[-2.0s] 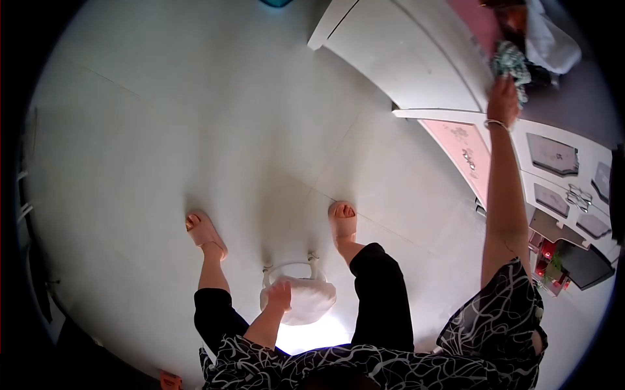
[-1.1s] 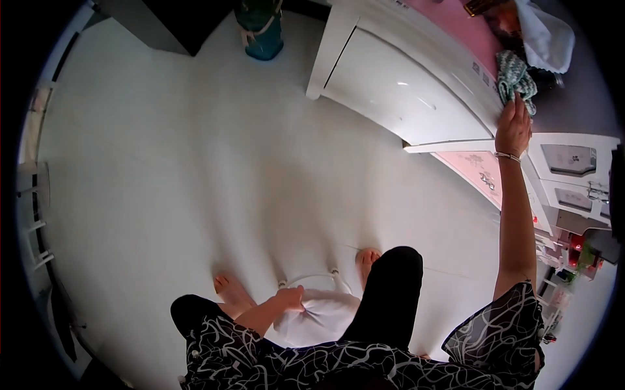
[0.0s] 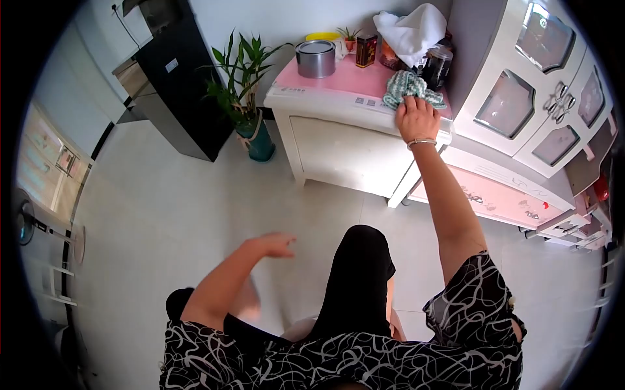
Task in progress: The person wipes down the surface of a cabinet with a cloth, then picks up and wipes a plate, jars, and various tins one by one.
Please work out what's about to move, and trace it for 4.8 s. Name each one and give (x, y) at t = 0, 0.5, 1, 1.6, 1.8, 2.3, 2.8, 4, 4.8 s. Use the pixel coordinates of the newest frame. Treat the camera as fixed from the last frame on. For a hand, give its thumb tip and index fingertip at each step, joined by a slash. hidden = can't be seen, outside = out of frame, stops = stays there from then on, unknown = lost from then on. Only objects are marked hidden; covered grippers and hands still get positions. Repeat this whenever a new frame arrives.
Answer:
green and white striped cloth: (410, 90) (400, 88) (404, 92) (327, 108) (339, 167) (373, 229) (364, 128) (403, 104) (439, 134)
left hand: (292, 258)/(293, 241) (276, 249)/(279, 237) (272, 195)/(277, 188) (288, 180)/(293, 172) (284, 184)/(293, 176) (246, 196)/(260, 187) (248, 198)/(263, 191) (284, 83)/(282, 77) (286, 84)/(288, 89)
right hand: (403, 105)/(407, 101) (397, 83)/(414, 86) (399, 89)/(413, 84) (321, 105)/(332, 105) (333, 156)/(346, 163) (362, 220)/(380, 220) (356, 119)/(372, 112) (391, 102)/(403, 105) (432, 117)/(437, 130)

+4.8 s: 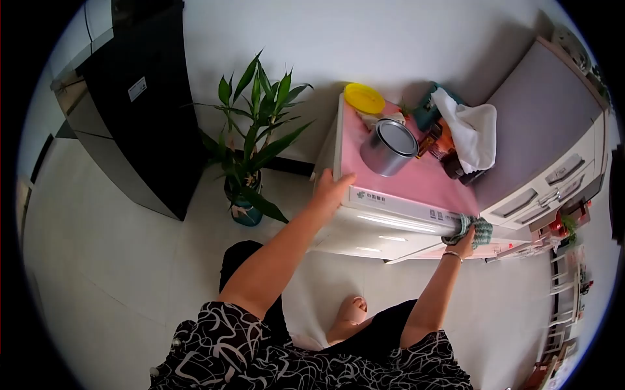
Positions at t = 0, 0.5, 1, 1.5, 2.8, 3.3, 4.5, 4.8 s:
green and white striped cloth: (471, 231) (477, 227) (477, 226) (474, 228) (445, 198) stops
silver metal tin: (389, 147) (389, 147) (389, 147) (389, 147) (388, 161) (386, 160) stops
beige rag: (371, 119) (371, 119) (371, 119) (371, 119) (371, 119) (386, 117) (465, 316) (506, 292)
left hand: (352, 177)/(343, 177) (355, 180)/(347, 179) (353, 173)/(345, 175) (354, 167)/(339, 168) (385, 185)/(385, 131) (384, 182)/(387, 132) stops
right hand: (473, 222)/(468, 226) (475, 220)/(475, 233) (472, 220)/(474, 226) (483, 224)/(487, 234) (413, 145)/(413, 124) (407, 130)/(413, 121) (475, 311)/(469, 316) (515, 289)/(511, 294)

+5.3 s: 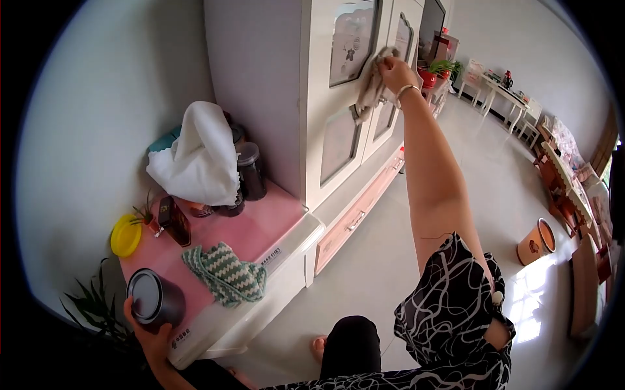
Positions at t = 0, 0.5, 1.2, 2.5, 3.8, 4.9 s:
green and white striped cloth: (227, 273) (227, 273) (227, 273) (284, 363) (313, 335) (283, 369)
silver metal tin: (155, 300) (155, 301) (154, 297) (263, 389) (231, 385) (176, 371)
beige rag: (374, 83) (376, 95) stops
left hand: (164, 327)/(130, 294) (164, 328)/(130, 296) (172, 327)/(129, 290) outside outside/(215, 385) (214, 386)/(161, 381)
right hand: (379, 66)/(385, 64) (381, 62)/(385, 63) (202, 281)/(198, 256) (274, 376)/(273, 362) (303, 362)/(290, 346) (247, 357)/(244, 339)

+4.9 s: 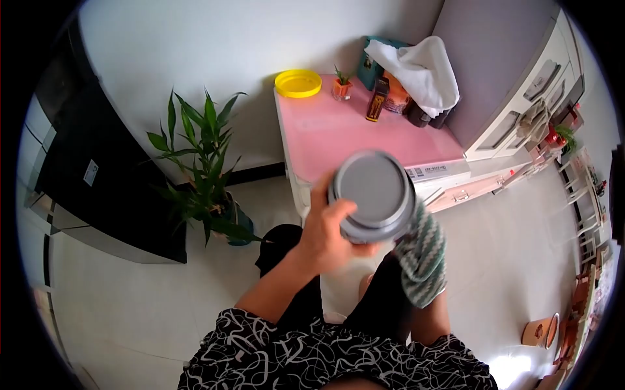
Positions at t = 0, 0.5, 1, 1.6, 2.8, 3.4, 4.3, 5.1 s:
green and white striped cloth: (423, 253) (403, 161) (401, 156) (420, 145) (420, 145) (442, 184) (442, 250) (406, 257)
silver metal tin: (372, 197) (349, 133) (347, 138) (344, 138) (336, 118) stops
yellow plastic plate: (298, 83) (298, 83) (298, 83) (298, 83) (288, 74) (389, 194) (389, 256) (392, 253)
left hand: (375, 237)/(349, 200) (356, 164)/(337, 123) (347, 170)/(329, 118) (347, 161)/(330, 113) (297, 86)/(289, 85) (369, 230)/(378, 220) (376, 234)/(385, 224) (389, 231)/(394, 223)
right hand: (415, 224)/(408, 211) (402, 143)/(413, 128) (399, 144)/(407, 132) (347, 141)/(353, 114) (336, 139)/(348, 92) (465, 173)/(451, 175) (445, 259)/(456, 247) (405, 273)/(409, 270)

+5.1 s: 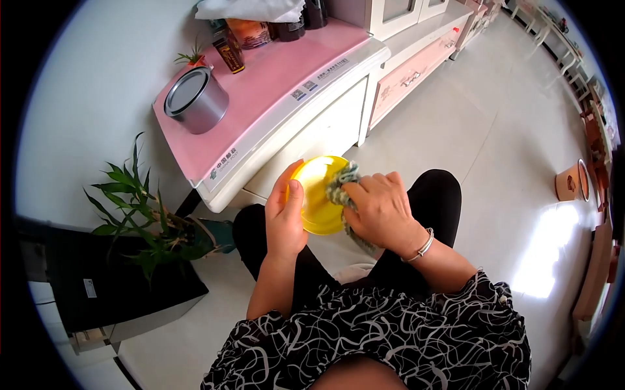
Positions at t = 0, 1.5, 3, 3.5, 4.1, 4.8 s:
green and white striped cloth: (344, 190) (317, 216) (380, 211) (381, 195) (341, 217) (335, 206)
yellow plastic plate: (321, 195) (319, 194) (325, 221) (330, 213) (304, 203) (310, 208)
left hand: (292, 179)/(303, 162) (284, 188)/(283, 166) (319, 213)/(358, 232) (292, 211)/(315, 211) (268, 189)/(298, 169) (291, 217)/(313, 200)
right hand: (351, 209)/(353, 205) (319, 231)/(313, 218) (363, 178)/(348, 166) (384, 166)/(374, 153) (347, 232)/(335, 223) (334, 218)/(324, 197)

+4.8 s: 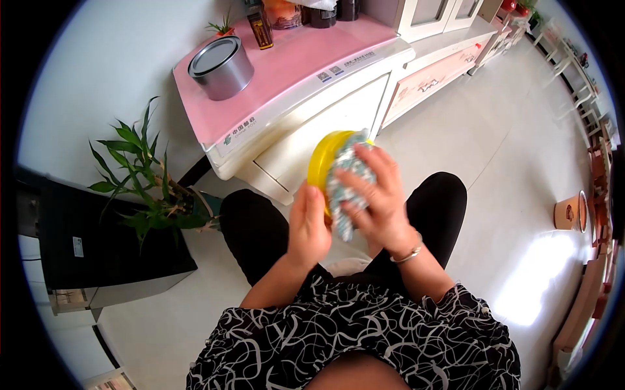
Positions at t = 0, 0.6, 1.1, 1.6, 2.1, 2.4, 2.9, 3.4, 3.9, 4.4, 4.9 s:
green and white striped cloth: (350, 183) (380, 170) (372, 106) (330, 94) (271, 75) (279, 53) (357, 80) (374, 104) (296, 95) (235, 74) (233, 80)
silver metal tin: (221, 67) (221, 67) (221, 67) (221, 67) (222, 66) (219, 36) (284, 58) (288, 64) (240, 66) (195, 65) (189, 52)
yellow plastic plate: (334, 171) (306, 184) (232, 66) (198, 78) (198, 78) (198, 78) (198, 78) (198, 78) (176, 92) (161, 86) (169, 59)
left hand: (304, 187)/(328, 176) (323, 220)/(313, 204) (270, 114)/(269, 105) (245, 95)/(225, 76) (220, 76)/(190, 54) (216, 51)/(172, 31) (285, 68)/(233, 38) (263, 95)/(235, 49) (235, 102)/(196, 67) (202, 82)/(157, 75) (200, 64)/(159, 66)
right hand: (347, 196)/(341, 171) (383, 122)/(355, 128) (358, 53)/(352, 44) (279, 58)/(281, 40) (222, 64)/(227, 61) (226, 33)/(222, 21) (300, 43)/(295, 39) (321, 63)/(326, 58) (244, 71)/(248, 73) (202, 58)/(209, 60) (197, 64)/(213, 58)

